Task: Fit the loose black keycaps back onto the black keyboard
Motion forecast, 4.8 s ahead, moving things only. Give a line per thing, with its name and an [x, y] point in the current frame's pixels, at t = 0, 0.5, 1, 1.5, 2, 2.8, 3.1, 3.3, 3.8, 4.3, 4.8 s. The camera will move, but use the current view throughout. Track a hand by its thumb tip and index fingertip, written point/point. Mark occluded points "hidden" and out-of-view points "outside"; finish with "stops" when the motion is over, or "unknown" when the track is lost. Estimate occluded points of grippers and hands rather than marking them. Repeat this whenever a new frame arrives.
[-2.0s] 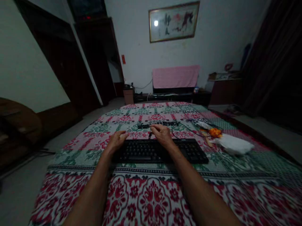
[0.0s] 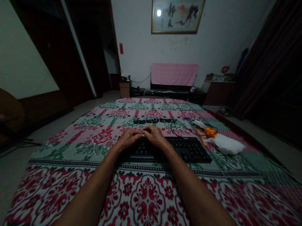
black-handled keycap puller: [146, 131] [142, 129] [141, 131] [138, 131] [138, 130] [140, 130] [140, 130] [139, 130] [142, 124] stops
left hand: [140, 135]/[142, 137] [127, 134]/[128, 137] [128, 134]/[127, 140] [130, 135]/[132, 138] [131, 138]/[135, 137] [131, 139]/[135, 138] [131, 139]/[134, 138] [131, 139]/[134, 138] [131, 139]/[132, 142] [138, 138]/[140, 133] [135, 135]/[135, 136]
right hand: [143, 132]/[142, 132] [139, 131]/[137, 130] [138, 134]/[136, 133] [136, 134]/[135, 135] [134, 134]/[135, 135] [136, 130]/[137, 131] [137, 130]/[137, 131] [136, 130]/[137, 130] [139, 124]/[139, 124] stops

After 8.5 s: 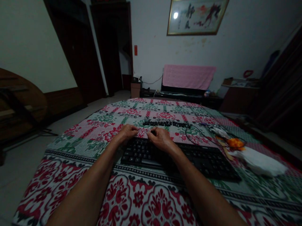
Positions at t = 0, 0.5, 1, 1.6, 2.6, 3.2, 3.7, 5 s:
black-handled keycap puller: [153, 132] [151, 133] [150, 133] [149, 135] [148, 134] [148, 133] [146, 131] [153, 123]
left hand: [137, 132]/[138, 133] [140, 136]/[139, 138] [140, 137]/[137, 141] [140, 138]/[139, 141] [142, 138]/[137, 140] [141, 138]/[137, 140] [142, 138]/[137, 141] [148, 138]/[150, 140]
right hand: [149, 133]/[149, 138] [146, 133]/[147, 135] [146, 135]/[145, 137] [145, 136]/[146, 140] [146, 135]/[146, 137] [145, 135]/[145, 138] [144, 134]/[145, 137] [151, 125]/[150, 130]

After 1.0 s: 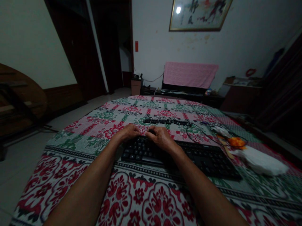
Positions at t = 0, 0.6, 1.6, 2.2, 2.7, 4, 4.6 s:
black-handled keycap puller: [151, 131] [150, 133] [149, 132] [149, 130] [147, 129] [155, 121] [154, 122]
left hand: [141, 135]/[138, 138] [140, 135]/[139, 139] [142, 136]/[138, 138] [142, 136]/[137, 138] [142, 136]/[138, 138] [149, 136]/[151, 137] [144, 131]/[147, 132]
right hand: [147, 133]/[145, 134] [146, 134]/[146, 138] [146, 133]/[146, 135] [146, 132]/[145, 136] [145, 131]/[145, 134] [152, 123]/[151, 128] [151, 123]/[148, 127]

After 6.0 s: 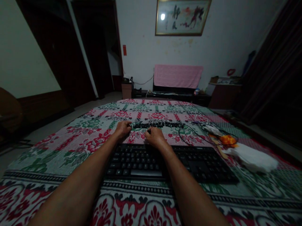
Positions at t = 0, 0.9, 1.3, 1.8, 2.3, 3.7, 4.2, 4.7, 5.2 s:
black-handled keycap puller: [149, 131] [148, 132] [147, 131] [148, 132] [145, 129] [134, 138] [134, 137] stops
right hand: [147, 133]/[146, 134] [146, 133]/[146, 134] [147, 133]/[146, 134] [147, 133]/[146, 134] [143, 130]/[142, 132] [129, 142]/[131, 145] stops

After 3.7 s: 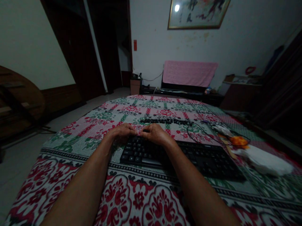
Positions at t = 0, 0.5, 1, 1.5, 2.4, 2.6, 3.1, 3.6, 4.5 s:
black-handled keycap puller: [145, 131] [145, 130] [143, 131] [143, 130] [152, 122] [153, 122] [156, 124] [158, 126] [158, 126]
black keycap: hidden hidden hidden hidden [148, 131] [146, 131] [135, 128] [134, 128] [138, 122]
left hand: [139, 135]/[135, 136] [139, 136]/[135, 138] [137, 137]/[135, 138] [137, 137]/[136, 138] [147, 134]/[147, 136] [145, 132]/[144, 135] [132, 131]/[136, 128] [131, 131]/[135, 131] [136, 124]/[137, 125]
right hand: [141, 134]/[142, 136] [141, 134]/[143, 138] [141, 134]/[141, 137] [141, 133]/[142, 137] [150, 123]/[148, 127] [150, 124]/[147, 127] [152, 124]/[151, 125] [155, 126]/[154, 128] [155, 127]/[154, 129]

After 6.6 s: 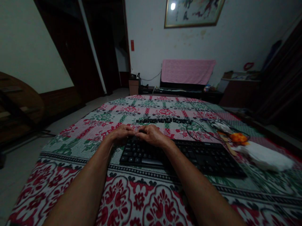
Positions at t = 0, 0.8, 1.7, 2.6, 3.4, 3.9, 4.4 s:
black-handled keycap puller: [142, 131] [141, 131] [136, 128] [138, 127] [138, 128] stops
left hand: [136, 135]/[133, 136] [136, 136]/[135, 136] [133, 137]/[133, 137] [134, 137]/[135, 137] [133, 138]/[136, 138] [133, 144]/[139, 135] [132, 146]/[140, 137]

